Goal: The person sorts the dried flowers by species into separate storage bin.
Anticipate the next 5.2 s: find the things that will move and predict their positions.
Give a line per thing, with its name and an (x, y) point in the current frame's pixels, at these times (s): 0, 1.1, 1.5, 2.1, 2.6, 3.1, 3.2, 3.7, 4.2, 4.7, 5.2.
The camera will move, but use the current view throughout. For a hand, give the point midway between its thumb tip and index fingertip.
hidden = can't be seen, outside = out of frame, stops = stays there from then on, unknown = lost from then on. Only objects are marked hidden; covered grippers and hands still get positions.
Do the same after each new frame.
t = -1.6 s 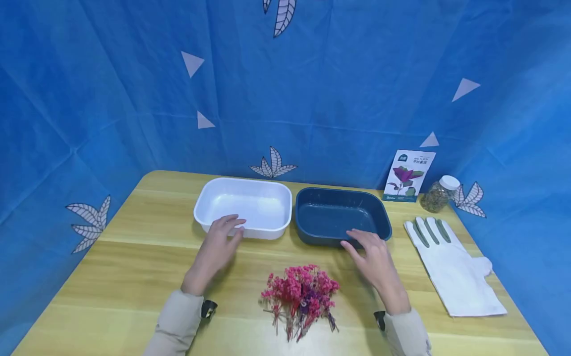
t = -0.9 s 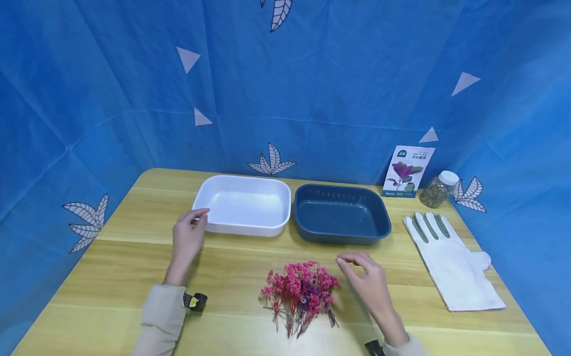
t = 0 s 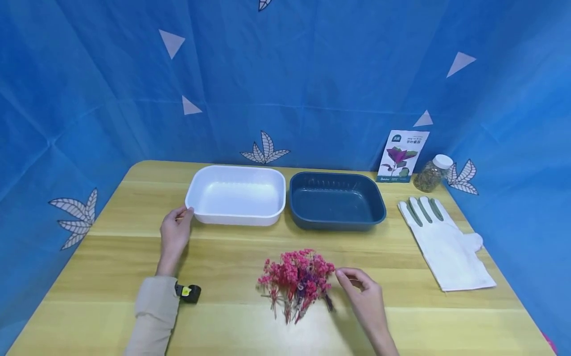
pink dried flower sprig: (318, 275) (318, 275) (319, 274) (322, 270) (324, 269) (326, 266) (326, 265) (332, 262) (334, 261) stops
right hand: (338, 270) (313, 298) (310, 300) (321, 289) (326, 289) (331, 285) (331, 285) (338, 285) (341, 286) (341, 285) (340, 279)

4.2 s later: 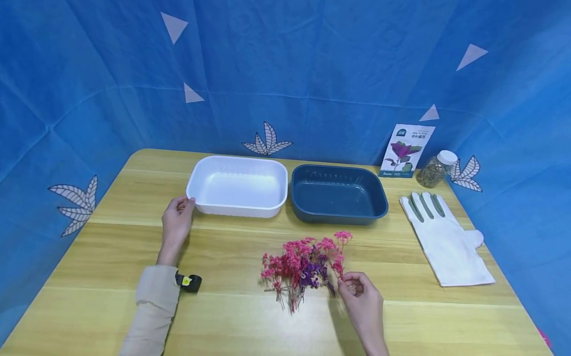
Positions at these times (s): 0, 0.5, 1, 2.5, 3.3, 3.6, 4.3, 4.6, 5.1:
pink dried flower sprig: (335, 255) (336, 254) (335, 252) (340, 252) (337, 233) (330, 221) (295, 186) (279, 174) (254, 169)
right hand: (341, 280) (342, 279) (340, 273) (359, 272) (350, 254) (342, 243) (307, 206) (293, 194) (270, 184)

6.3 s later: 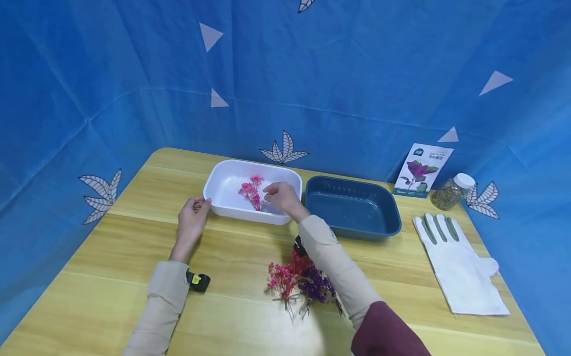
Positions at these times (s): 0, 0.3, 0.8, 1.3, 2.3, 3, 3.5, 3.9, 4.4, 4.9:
pink dried flower sprig: (300, 262) (300, 262) (300, 262) (300, 262) (300, 262) (308, 258) (295, 247) (298, 248) (301, 248) (303, 244)
right hand: (266, 195) (269, 192) (281, 195) (299, 219) (302, 272) (294, 287) (301, 286) (304, 285) (307, 285) (309, 282)

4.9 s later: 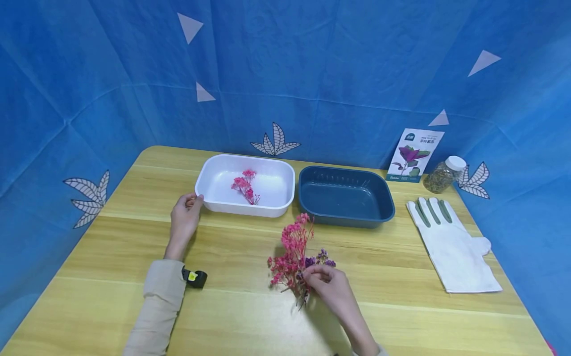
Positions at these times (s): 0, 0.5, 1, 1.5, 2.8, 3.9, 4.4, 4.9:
pink dried flower sprig: (296, 236) (294, 225) (283, 204) (274, 175) (272, 181) stops
right hand: (305, 273) (301, 262) (293, 241) (284, 207) (274, 192) (294, 241) (296, 272) (295, 281)

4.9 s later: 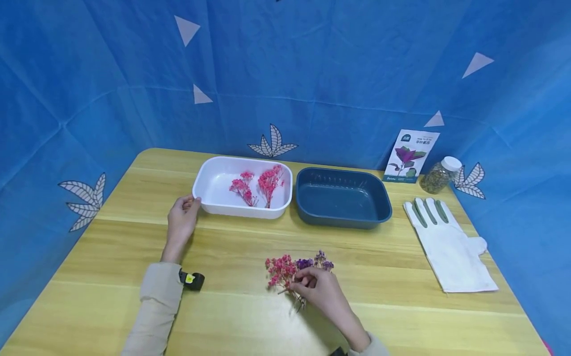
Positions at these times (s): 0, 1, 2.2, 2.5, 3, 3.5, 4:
pink dried flower sprig: (281, 271) (280, 274) (289, 255) (288, 247) (283, 224) (265, 194) (249, 183)
right hand: (294, 283) (291, 294) (295, 277) (294, 268) (287, 243) (274, 211) (262, 197)

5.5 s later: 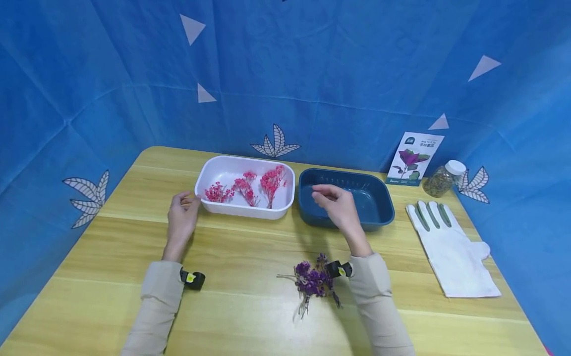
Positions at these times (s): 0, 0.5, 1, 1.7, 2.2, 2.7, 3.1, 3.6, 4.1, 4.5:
purple dried flower sprig: (302, 269) (302, 269) (302, 269) (302, 269) (302, 269) (303, 266) (305, 265) (308, 256) (307, 240) (314, 210)
left hand: (197, 193) (206, 185) (268, 209) (306, 263) (302, 277) (303, 281) (301, 280) (298, 270) (301, 255) (309, 228)
right hand: (315, 190) (364, 201) (389, 210) (392, 213) stops

